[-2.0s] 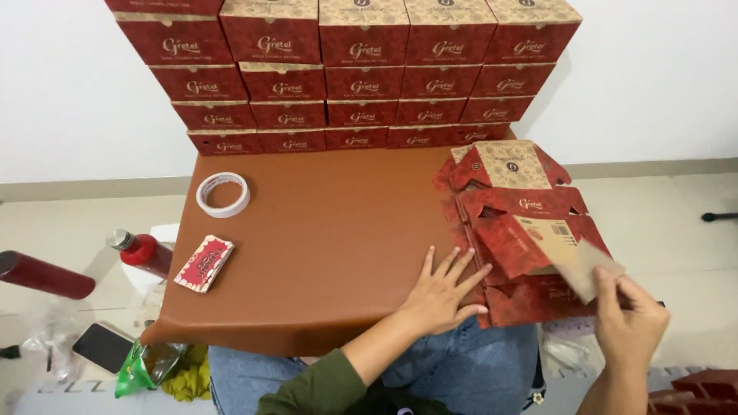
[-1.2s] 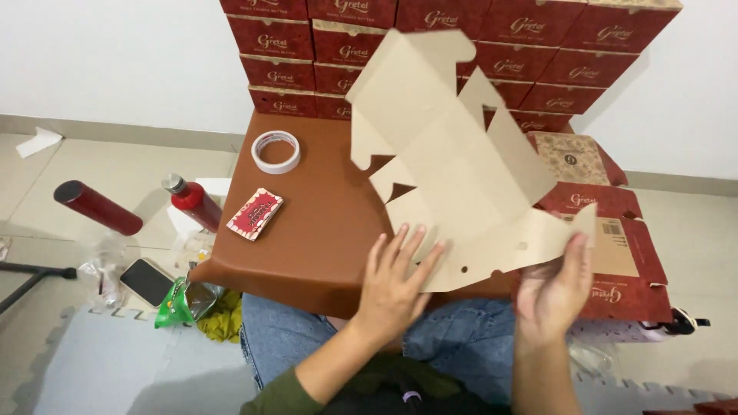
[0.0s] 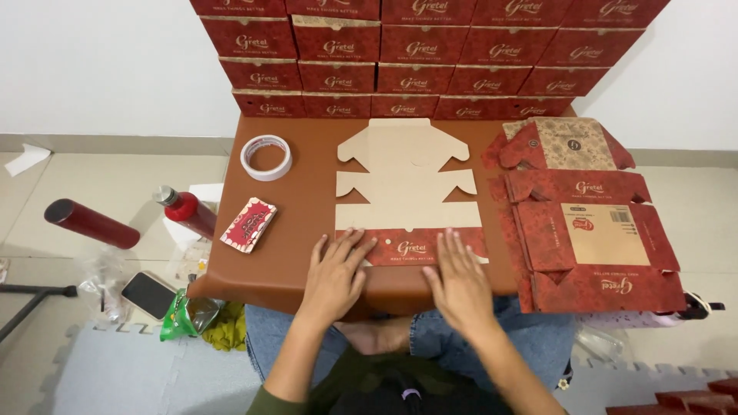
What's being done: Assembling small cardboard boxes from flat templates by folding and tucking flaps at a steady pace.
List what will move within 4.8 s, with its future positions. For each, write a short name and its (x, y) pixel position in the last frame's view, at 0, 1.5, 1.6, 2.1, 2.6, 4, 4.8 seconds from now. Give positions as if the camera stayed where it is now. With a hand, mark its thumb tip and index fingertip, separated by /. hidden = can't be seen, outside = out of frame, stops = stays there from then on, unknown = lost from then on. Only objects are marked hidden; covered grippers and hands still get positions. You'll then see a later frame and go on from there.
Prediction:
red and tan cardboard box template: (408, 196) (407, 219) (407, 219) (406, 227) (406, 226) (414, 221) (391, 231)
left hand: (360, 270)/(376, 240) (356, 225)/(333, 198) (354, 226)/(333, 199) (376, 179)/(375, 147) (408, 239)/(391, 206) (344, 244)/(352, 230) (364, 252)/(354, 225)
right hand: (426, 269)/(440, 235) (359, 231)/(362, 201) (358, 231)/(360, 201) (421, 275)/(436, 244) (416, 275)/(443, 237) (496, 230)/(510, 214) (388, 171)/(402, 146)

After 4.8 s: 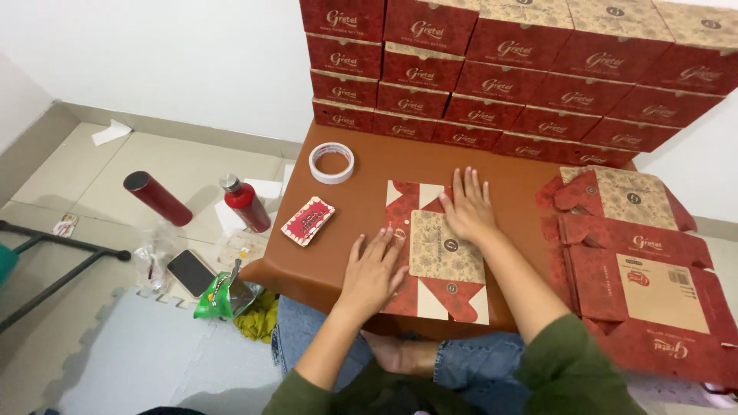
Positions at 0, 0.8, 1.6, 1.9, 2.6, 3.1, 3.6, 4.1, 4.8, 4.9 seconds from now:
red and tan cardboard box template: (436, 251) (443, 236) (454, 193) (457, 219) (458, 216) stops
left hand: (408, 268)/(402, 239) (416, 279)/(418, 258) (432, 244)/(434, 230) (421, 291)/(422, 286) (407, 307)/(403, 254) (404, 286)/(412, 263) (426, 282)/(411, 260) (424, 281)/(417, 256) (425, 284)/(433, 252) (428, 278)/(432, 253)
right hand: (440, 193)/(457, 170) (512, 215)/(514, 206) (511, 256)/(496, 242) (499, 311)/(485, 301) (482, 301)/(478, 282) (481, 301)/(476, 281) (478, 298)/(500, 274) (478, 300)/(490, 276) (486, 255)/(477, 230) (484, 249)/(477, 223)

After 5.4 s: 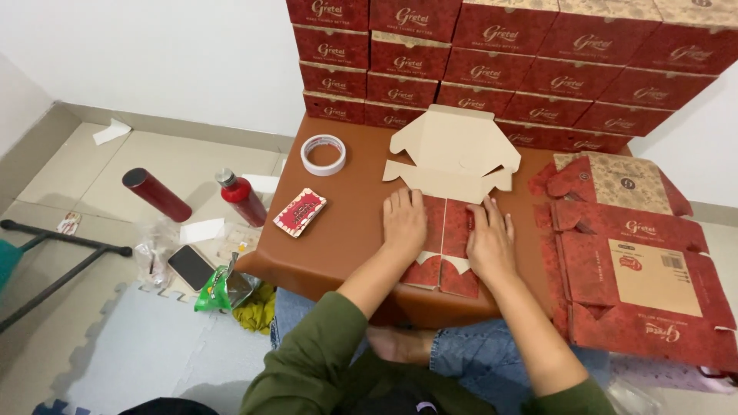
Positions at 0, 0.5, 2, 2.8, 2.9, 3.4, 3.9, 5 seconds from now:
red and tan cardboard box template: (447, 202) (447, 201) (446, 230) (450, 234) (458, 234) (459, 239) (452, 233) (471, 240)
left hand: (425, 210)/(417, 197) (423, 211)/(421, 194) (424, 205)/(420, 197) (412, 172)/(410, 157) (405, 183)/(398, 167) (383, 236)/(374, 204) (471, 261)/(475, 256) (466, 291)/(470, 292)
right hand: (478, 234)/(470, 208) (474, 205)/(466, 178) (475, 173)/(466, 157) (474, 169)/(472, 147) (496, 170)/(493, 153) (558, 306)/(562, 294) (528, 284)/(527, 279) (565, 294)/(558, 273)

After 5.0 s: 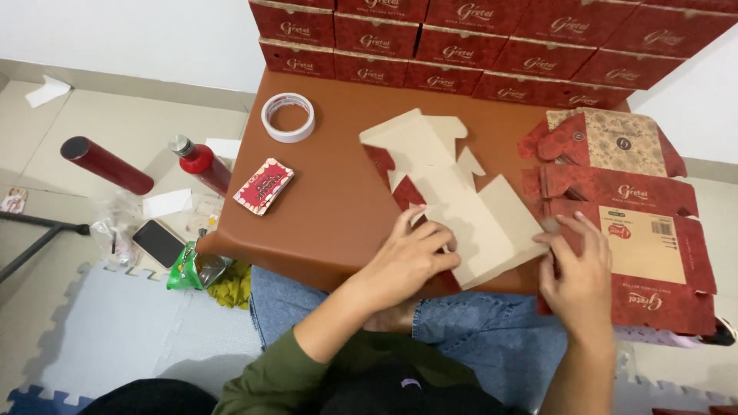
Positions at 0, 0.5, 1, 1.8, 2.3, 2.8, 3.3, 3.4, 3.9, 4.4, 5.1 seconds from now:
red and tan cardboard box template: (450, 207) (425, 192) (418, 189) (422, 188) (423, 187) (420, 186) (416, 189) (426, 193) (441, 210) (439, 207) (446, 190)
left hand: (444, 263)/(448, 264) (396, 277)/(396, 273) (391, 275)/(385, 267) (391, 259)/(385, 261) (399, 251)/(396, 241) (398, 246)/(398, 241) (442, 287)/(438, 260) (429, 277)/(433, 259) (436, 261)/(451, 239) (411, 250)/(405, 246) (436, 241)/(435, 236)
right hand: (546, 259)/(540, 238) (428, 318)/(420, 282) (425, 240)/(427, 219) (432, 237)/(430, 233) (482, 213)/(479, 189) (446, 225)/(440, 223) (464, 222)/(454, 226) (497, 211)/(474, 205) (493, 276)/(479, 257) (488, 252)/(480, 251) (456, 259)/(450, 248)

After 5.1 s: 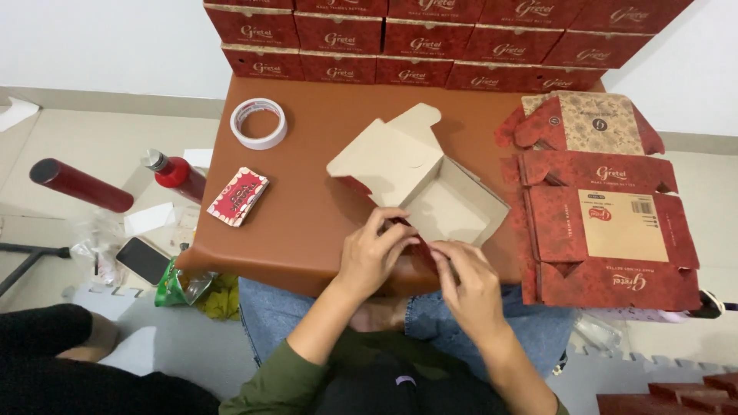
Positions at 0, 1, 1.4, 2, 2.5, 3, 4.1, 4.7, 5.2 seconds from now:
red and tan cardboard box template: (421, 184) (410, 186) (415, 187) (412, 190) (421, 191) (426, 191) (429, 221) stops
small red card with cream border: (238, 196) (221, 193) (220, 193) (287, 193) (416, 194) (406, 210) (418, 224) hidden hidden
left hand: (415, 237)/(414, 233) (237, 212)/(230, 196) (237, 210)/(233, 200) (283, 213)/(278, 201) (371, 213)/(372, 199) (382, 221)/(379, 205) (368, 224)/(374, 185) (368, 234)/(383, 191) (367, 238)/(384, 197)
right hand: (436, 254)/(428, 244) (402, 266)/(392, 252) (402, 267)/(393, 254) (410, 256)/(409, 226) (442, 208)/(441, 209) (431, 220)/(431, 224) (483, 240)/(496, 201) (469, 247)/(476, 212) (477, 252)/(473, 213)

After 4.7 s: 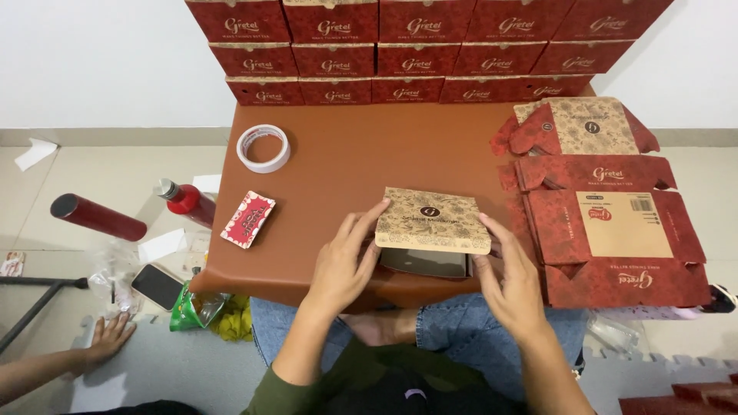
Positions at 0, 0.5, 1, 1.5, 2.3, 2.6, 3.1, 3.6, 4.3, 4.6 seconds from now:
red and tan cardboard box template: (430, 228) (432, 228) (431, 234) (429, 227) (410, 217) (393, 205) (393, 203) (394, 206) (398, 208) (421, 227)
left hand: (375, 246)/(387, 204) (375, 249)/(389, 209) (377, 261)/(385, 212) (384, 250)/(386, 236) (356, 210)/(352, 195) (404, 265)/(371, 240) (395, 247)/(381, 243) (391, 257)/(386, 250) (386, 262)/(368, 225) (406, 282)/(411, 268)
right hand: (475, 254)/(479, 219) (483, 259)/(476, 220) (492, 259)/(476, 233) (471, 265)/(478, 246) (466, 244)/(459, 220) (426, 234)/(424, 222) (425, 228)/(422, 226) (431, 231)/(429, 234) (431, 238)/(434, 238) (417, 278)/(428, 246)

